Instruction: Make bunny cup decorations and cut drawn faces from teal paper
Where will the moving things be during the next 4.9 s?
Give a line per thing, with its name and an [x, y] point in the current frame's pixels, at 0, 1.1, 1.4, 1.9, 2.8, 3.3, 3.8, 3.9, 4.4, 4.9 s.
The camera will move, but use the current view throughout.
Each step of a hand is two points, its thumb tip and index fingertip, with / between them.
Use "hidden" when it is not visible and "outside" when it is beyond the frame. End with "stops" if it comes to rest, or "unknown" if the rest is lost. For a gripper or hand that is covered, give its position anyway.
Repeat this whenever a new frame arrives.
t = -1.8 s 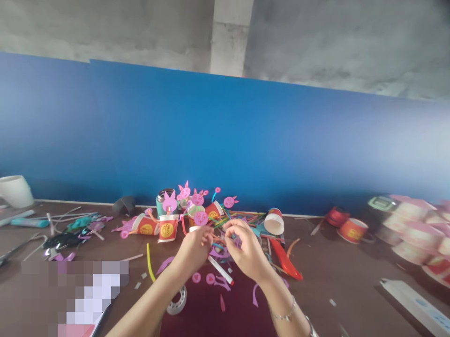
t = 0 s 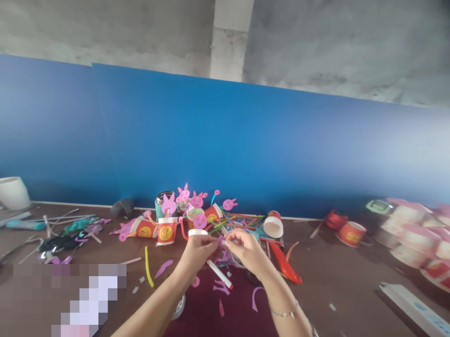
left hand: [224, 242]/[223, 248] [225, 239]/[223, 243] [223, 240]/[219, 248] [227, 238]/[221, 249] [217, 239]/[221, 247] [216, 240]/[219, 249] [218, 241]/[220, 250] [220, 240]/[220, 248] [216, 237]/[216, 243] [216, 235]/[215, 239]
right hand: [227, 241]/[226, 245] [224, 239]/[225, 248] [222, 238]/[224, 249] [224, 235]/[225, 246] [223, 237]/[219, 241] [225, 238]/[220, 246] [224, 238]/[220, 245] [226, 235]/[223, 242] [225, 236]/[223, 238] [227, 236]/[228, 241]

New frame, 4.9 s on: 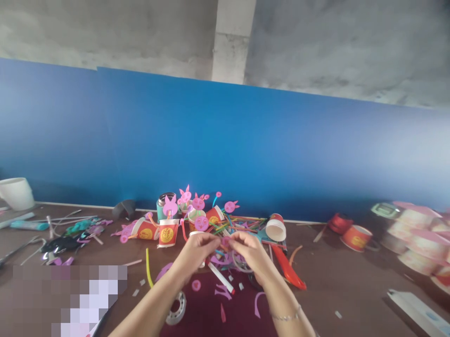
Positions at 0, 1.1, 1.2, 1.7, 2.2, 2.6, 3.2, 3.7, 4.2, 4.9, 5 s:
red paper cup with pink face and pipe-cleaner arms: [197, 238] [208, 250] [210, 258] [216, 277] [215, 286] [215, 289] [215, 285] [226, 286] stops
small pink paper circle: [226, 243] [234, 231] [231, 242] hidden hidden hidden hidden hidden hidden hidden hidden
left hand: [218, 238]/[217, 242] [211, 252]/[198, 234] [215, 259]/[203, 235] [226, 244]/[222, 245] [231, 255]/[226, 251] [230, 252]/[227, 251] [229, 248]/[225, 244] [228, 244]/[221, 244] [228, 248]/[223, 251] [230, 250]/[223, 253] [230, 251]/[223, 252]
right hand: [229, 239]/[230, 244] [235, 233]/[235, 236] [233, 239]/[233, 243] [231, 246]/[233, 248] [236, 238]/[237, 242] [234, 242]/[235, 245] [231, 234]/[232, 238] [230, 235]/[230, 240] [227, 239]/[226, 241] [222, 240]/[220, 241] [222, 240]/[221, 241]

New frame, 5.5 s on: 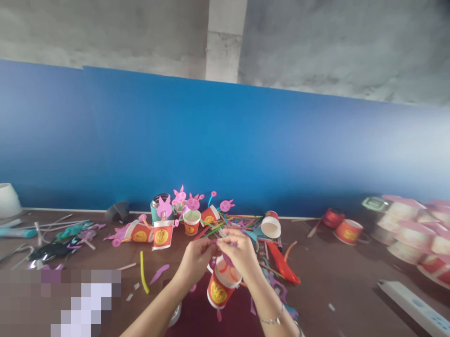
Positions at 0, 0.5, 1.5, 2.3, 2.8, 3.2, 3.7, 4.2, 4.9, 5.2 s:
red paper cup with pink face and pipe-cleaner arms: [222, 285] [220, 279] [214, 255] [192, 255] [188, 254] [190, 255] [191, 256] [194, 258] [201, 269] [203, 272]
small pink paper circle: hidden [209, 239] [195, 229] [169, 228] [163, 227] [167, 227] [168, 226] [171, 226] [188, 228] [187, 229]
black-handled scissors: hidden hidden hidden hidden [252, 272] [237, 270] [240, 270] [232, 275] [227, 290] [227, 290]
left hand: [219, 244]/[217, 256] [214, 238]/[216, 249] [223, 253]/[221, 244] [194, 249]/[193, 245] [188, 248]/[189, 245] [191, 250]/[191, 244] [191, 249]/[191, 242] [189, 251]/[192, 243] [196, 259]/[204, 251] [200, 264]/[207, 254]
right hand: [218, 241]/[216, 242] [253, 281]/[245, 261] [249, 249]/[241, 239] [255, 274]/[242, 256] [245, 274]/[242, 266] [224, 265]/[228, 264] [223, 261]/[231, 267] [233, 284]/[238, 268] [214, 260]/[217, 260] [215, 258]/[214, 264]

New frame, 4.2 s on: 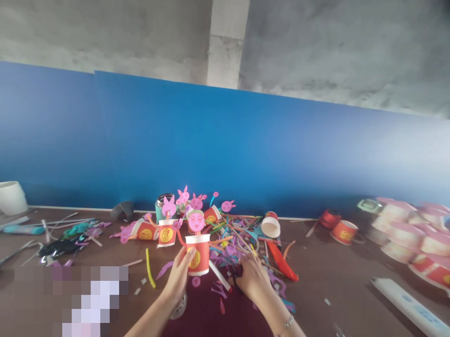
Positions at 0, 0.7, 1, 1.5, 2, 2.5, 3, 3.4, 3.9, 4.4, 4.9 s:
red paper cup with pink face and pipe-cleaner arms: [198, 255] [206, 265] [208, 267] [209, 265] [206, 268] [208, 270] [208, 270] [210, 269] [199, 253] [207, 262] [211, 269]
small pink paper circle: [176, 225] [193, 227] [193, 227] [196, 226] [203, 226] [204, 227] [203, 226] [200, 227] [176, 233] [186, 229] [206, 229]
black-handled scissors: [234, 271] [231, 283] stops
left hand: [194, 248]/[196, 241] [201, 255]/[208, 248] [205, 260]/[211, 251] [205, 257]/[212, 251] [204, 256]/[214, 255] [207, 259]/[217, 257] [206, 260]/[216, 251] [209, 261]/[215, 254] [201, 251]/[193, 243] [204, 256]/[206, 245] [207, 255]/[211, 250]
right hand: [235, 280]/[239, 266] [218, 256]/[220, 257] [220, 255]/[218, 260] [222, 257]/[223, 261] [221, 264]/[220, 263] [219, 265]/[220, 270] [226, 261]/[224, 267] [227, 254]/[223, 258] [228, 267]/[227, 273] [230, 249]/[230, 256] [228, 253]/[225, 267]

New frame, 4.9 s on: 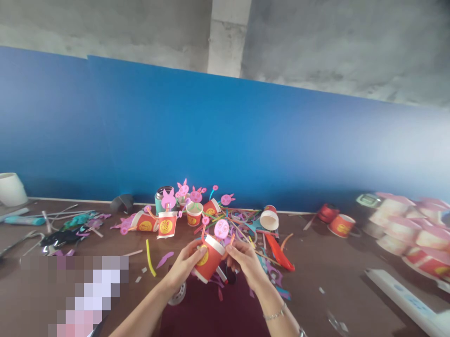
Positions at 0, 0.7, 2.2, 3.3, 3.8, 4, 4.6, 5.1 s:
red paper cup with pink face and pipe-cleaner arms: [210, 259] [206, 255] [206, 257] [209, 269] [210, 271] [210, 271] [214, 269] [215, 262]
left hand: [206, 246]/[209, 241] [211, 255]/[212, 255] [207, 256]/[211, 256] [211, 257]/[211, 261] [213, 262]/[213, 265] [212, 260]/[212, 265] [209, 264]/[217, 268] [213, 272]/[212, 237]
right hand: [226, 244]/[224, 258] [218, 244]/[221, 263] [218, 255]/[214, 259] [217, 255]/[212, 256] [216, 257]/[212, 263] [216, 257]/[212, 262] [223, 248]/[223, 247] [229, 244]/[230, 238]

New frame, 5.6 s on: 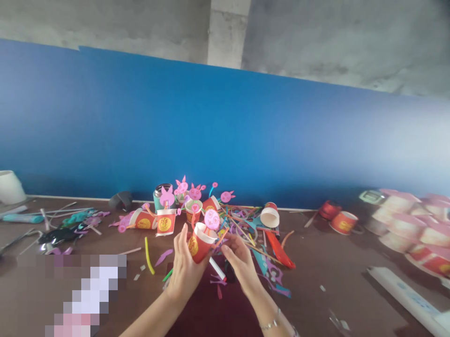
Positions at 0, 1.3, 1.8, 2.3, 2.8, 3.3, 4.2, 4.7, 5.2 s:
red paper cup with pink face and pipe-cleaner arms: [202, 243] [210, 266] [208, 267] [203, 260] [201, 259] [207, 266] [199, 258] [190, 246] [183, 240]
small pink paper circle: hidden [192, 233] [195, 233] [187, 227] [189, 227] [195, 233] [186, 225] [177, 217] [169, 224]
left hand: [209, 248]/[185, 225] [211, 231]/[210, 237] [213, 233]/[211, 233] [205, 227]/[203, 229] [207, 227]/[205, 225] [209, 230]/[208, 228] [203, 225]/[201, 221] [190, 219]/[185, 217] [209, 243]/[218, 230]
right hand: [224, 244]/[222, 237] [223, 244]/[215, 239] [212, 255]/[213, 245] [220, 245]/[214, 236] [212, 254]/[211, 236] [209, 257]/[210, 240] [212, 256]/[208, 239] [193, 270]/[196, 266] [213, 246]/[215, 250]

